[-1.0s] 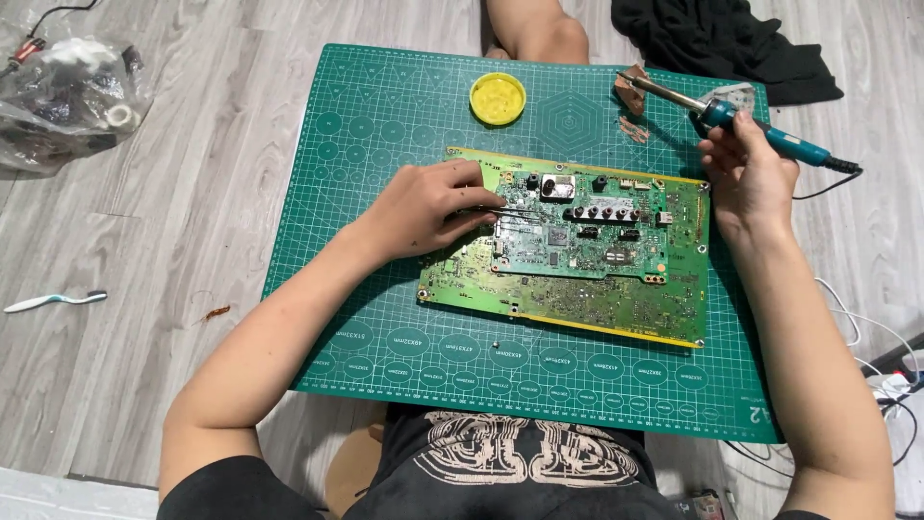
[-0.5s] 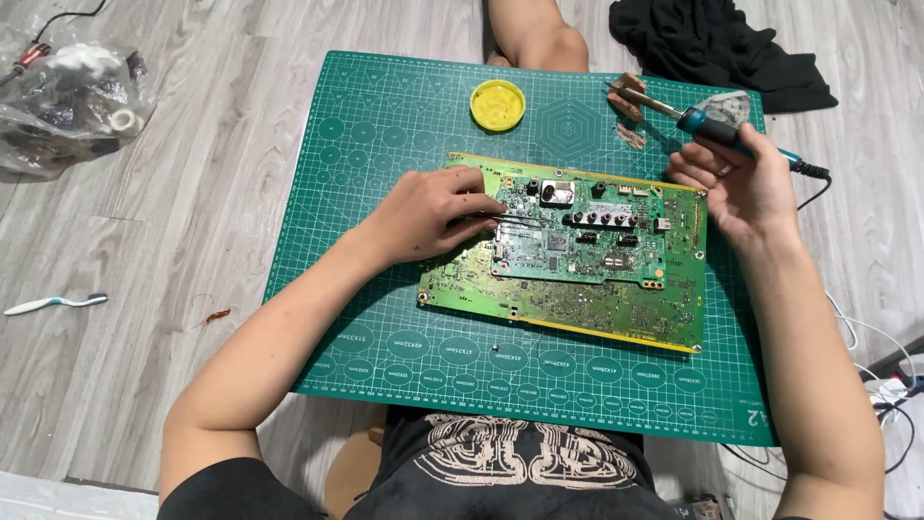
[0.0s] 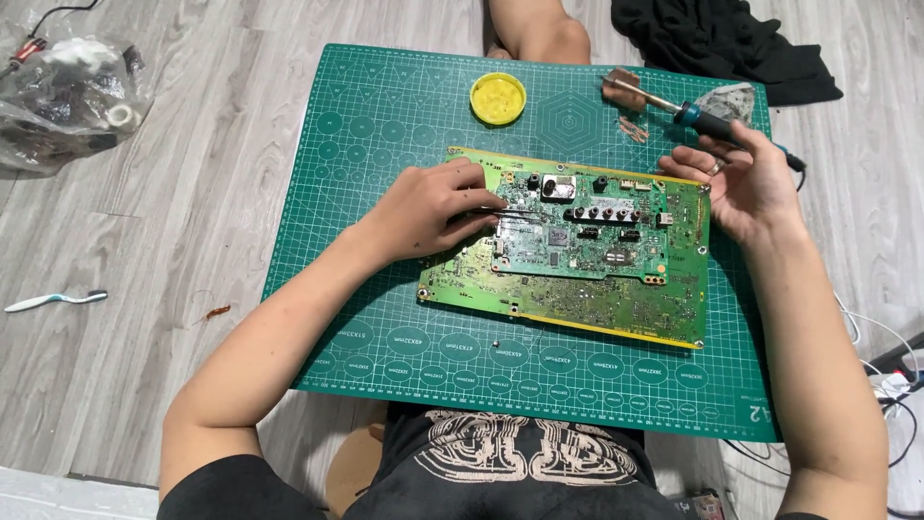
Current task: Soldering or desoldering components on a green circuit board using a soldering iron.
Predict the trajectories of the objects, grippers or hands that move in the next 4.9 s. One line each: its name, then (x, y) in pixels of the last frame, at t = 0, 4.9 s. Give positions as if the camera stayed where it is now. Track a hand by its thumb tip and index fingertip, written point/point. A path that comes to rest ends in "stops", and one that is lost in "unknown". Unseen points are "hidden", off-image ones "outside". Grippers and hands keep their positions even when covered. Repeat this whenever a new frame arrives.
thin metal tweezers: (498, 212) (464, 226)

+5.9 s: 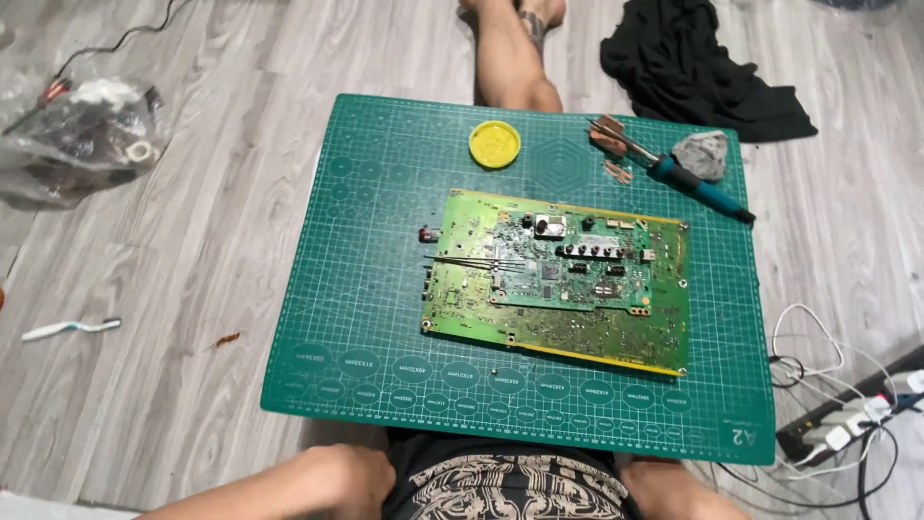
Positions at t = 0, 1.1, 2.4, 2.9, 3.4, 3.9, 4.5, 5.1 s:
teal-handled soldering iron: (676, 175) (672, 174) (660, 220) (632, 229) (626, 233) (630, 232) stops
thin metal tweezers: (465, 261) (472, 260) (466, 230) stops
left hand: (368, 507)/(356, 495) (465, 263)/(454, 249) (452, 231)/(453, 224) stops
right hand: (644, 497)/(646, 494) (686, 192)/(696, 170) (662, 187)/(642, 199) (627, 199)/(613, 211) (623, 204)/(610, 214) (631, 203)/(613, 214) (638, 201)/(615, 213) (641, 201)/(618, 215)

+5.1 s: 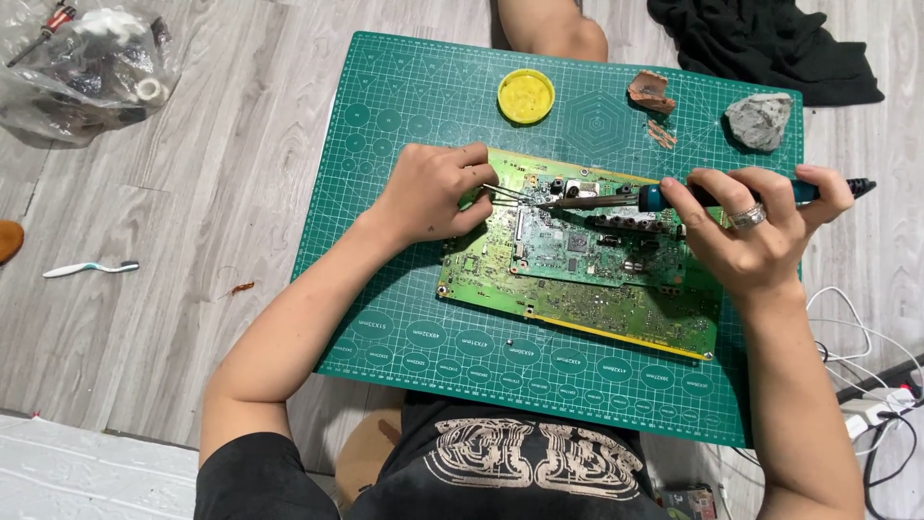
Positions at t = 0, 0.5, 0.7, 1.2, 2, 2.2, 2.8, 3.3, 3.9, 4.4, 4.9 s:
teal-handled soldering iron: (686, 196) (689, 196) (718, 193) (753, 145) (713, 157) (671, 161) (645, 163) stops
thin metal tweezers: (494, 188) (493, 189) (493, 188) (473, 142) (473, 151) (481, 154) (484, 157) stops
left hand: (483, 190)/(483, 183) (486, 191)/(485, 185) (486, 190)/(486, 183) (457, 144)/(466, 141) (471, 143)/(466, 145) (485, 144)/(474, 144) (487, 143)/(474, 144) (484, 140)/(473, 141) (489, 147)/(478, 148) stops
right hand: (702, 163)/(673, 179) (718, 168)/(677, 176) (740, 169)/(702, 173) (763, 145)/(756, 121) (726, 147)/(722, 135) (686, 150)/(676, 141) (665, 138)/(638, 135) (672, 137)/(642, 133) (669, 134)/(641, 131) (671, 133)/(641, 133) (667, 144)/(640, 138)

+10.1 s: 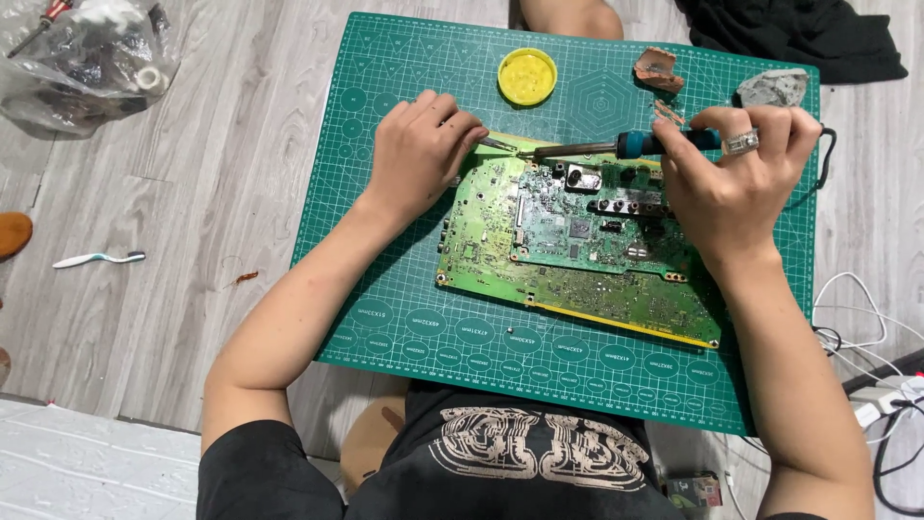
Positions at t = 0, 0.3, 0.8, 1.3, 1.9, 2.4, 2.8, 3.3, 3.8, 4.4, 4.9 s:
teal-handled soldering iron: (661, 143) (666, 138) (661, 139) (663, 137) (672, 130) (696, 133) (710, 138) (697, 142) (700, 144) (731, 136) (734, 142)
thin metal tweezers: (485, 140) (483, 139) (483, 139) (483, 141) (479, 136) (482, 127) (486, 127) (486, 127) (486, 120) (484, 122) (491, 128)
left hand: (484, 124)/(469, 126) (482, 122)/(470, 126) (481, 124)/(469, 127) (482, 124)/(467, 127) (478, 120)/(465, 123) (475, 113)/(463, 116) (482, 123)/(471, 121) (483, 126)/(477, 121) (474, 129)/(486, 107) (474, 131)/(485, 113) (476, 136)/(489, 120)
right hand: (680, 121)/(657, 115) (684, 120)/(661, 112) (673, 126)/(658, 115) (673, 131)/(660, 114) (686, 128)/(671, 111) (707, 138)/(705, 115) (733, 122)/(717, 116) (719, 127)/(702, 117) (726, 129)/(703, 118) (754, 114)/(733, 109) (761, 106)/(732, 112)

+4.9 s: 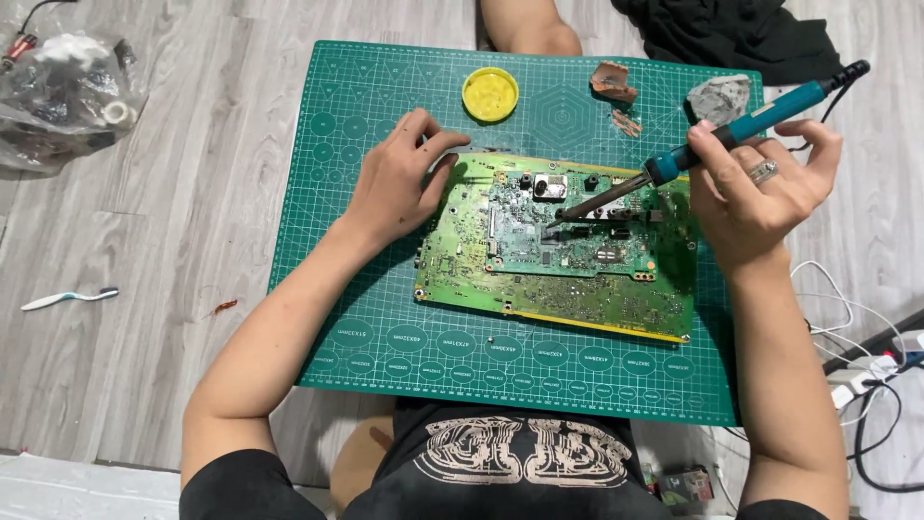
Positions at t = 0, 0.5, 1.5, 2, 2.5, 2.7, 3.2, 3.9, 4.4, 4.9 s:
teal-handled soldering iron: (693, 153) (690, 154) (684, 162) (690, 193) (744, 144) (742, 149) (733, 153) (704, 158) (737, 169) (741, 168)
thin metal tweezers: (465, 149) (480, 179) (483, 177) (463, 151) (452, 132) (451, 133) (453, 139) (443, 132) (482, 180) (482, 191)
green circuit board with smaller board on top: (557, 246) (557, 246) (557, 246) (557, 246) (557, 246) (557, 246) (557, 246) (544, 262) stops
left hand: (451, 157)/(463, 141) (476, 179)/(480, 166) (479, 177)/(483, 165) (461, 154)/(460, 151) (447, 141)/(447, 135) (446, 138)/(445, 136) (448, 143)/(447, 142) (441, 137)/(440, 135) (475, 183)/(477, 175) (481, 193)/(477, 190)
right hand: (714, 119)/(689, 125) (704, 124)/(678, 135) (653, 185)/(728, 157) (658, 173)/(688, 187) (749, 109)/(760, 137) (744, 114)/(756, 130) (734, 116)/(744, 131) (721, 116)/(723, 145) (755, 128)/(767, 153) (755, 128)/(767, 153)

